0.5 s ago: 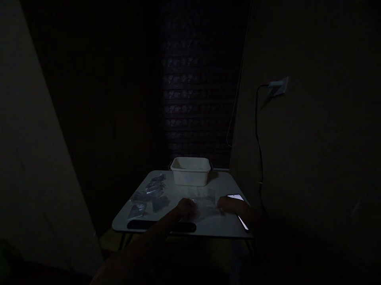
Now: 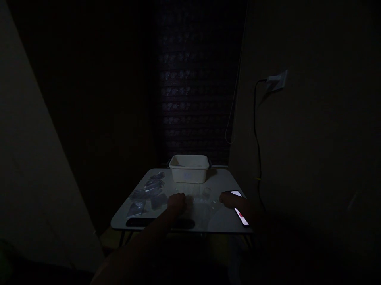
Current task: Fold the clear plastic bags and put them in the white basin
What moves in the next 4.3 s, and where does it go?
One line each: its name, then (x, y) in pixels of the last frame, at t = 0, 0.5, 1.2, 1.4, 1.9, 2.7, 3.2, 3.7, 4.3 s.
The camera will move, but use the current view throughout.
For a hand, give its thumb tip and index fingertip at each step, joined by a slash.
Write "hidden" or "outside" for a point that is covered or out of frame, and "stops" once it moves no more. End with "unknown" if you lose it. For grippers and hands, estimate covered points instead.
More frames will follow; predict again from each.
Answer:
clear plastic bag: (201, 203) (199, 202) (195, 203) (192, 204) (190, 202) (184, 202) (182, 202) (183, 205) (187, 201)
left hand: (186, 204)/(186, 202) (203, 221)/(201, 207) (205, 226)/(201, 212) (204, 225)/(200, 211) (206, 229)/(201, 214) (188, 217)/(182, 206) (183, 222)/(179, 209) (183, 225)/(178, 213) (196, 227)/(193, 211)

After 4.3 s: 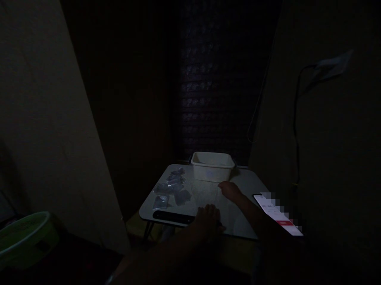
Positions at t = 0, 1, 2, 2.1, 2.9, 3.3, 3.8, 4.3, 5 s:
clear plastic bag: (210, 199) (220, 201) (214, 201) stops
left hand: (224, 228)/(218, 210) (234, 228)/(235, 225) (233, 230)/(229, 229) (232, 232)/(229, 230) (233, 230)/(225, 233) (233, 233)/(230, 240) (234, 244)/(233, 251) (238, 251)/(237, 223) (239, 258)/(236, 227)
right hand: (223, 189)/(218, 187) (238, 195)/(238, 193) unknown

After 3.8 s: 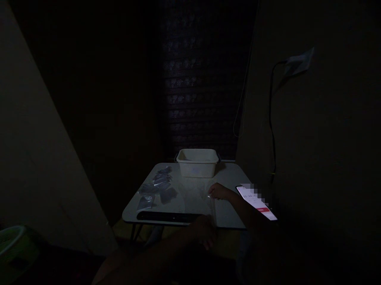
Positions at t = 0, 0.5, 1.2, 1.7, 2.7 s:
left hand: (217, 236)/(215, 242) (219, 242)/(219, 216) (221, 249)/(219, 219) (222, 250)/(219, 220) unknown
right hand: (212, 197)/(209, 196) (211, 195)/(212, 198) (204, 193)/(203, 193) unknown

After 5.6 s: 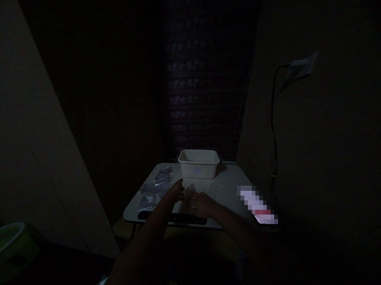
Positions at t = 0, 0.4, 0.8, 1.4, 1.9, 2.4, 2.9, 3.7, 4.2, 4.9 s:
right hand: (191, 212)/(189, 206) (190, 211)/(188, 205) (190, 210)/(189, 205) (203, 195)/(199, 195) (204, 192)/(197, 189) (202, 192)/(197, 190) (209, 192)/(204, 191) (199, 190)/(196, 188) (204, 198)/(198, 191) (206, 195)/(201, 191)

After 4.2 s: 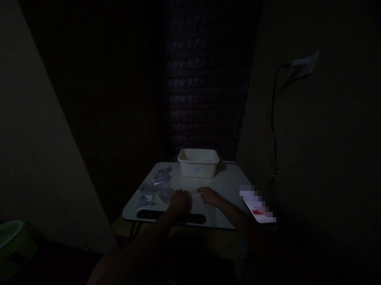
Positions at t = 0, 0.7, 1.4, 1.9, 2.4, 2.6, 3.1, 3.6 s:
left hand: (188, 201)/(187, 196) (193, 205)/(188, 194) (194, 207)/(189, 195) unknown
right hand: (203, 197)/(197, 190) (205, 195)/(200, 190) (206, 196)/(201, 193) (208, 195)/(203, 192) (196, 200)/(195, 192) unknown

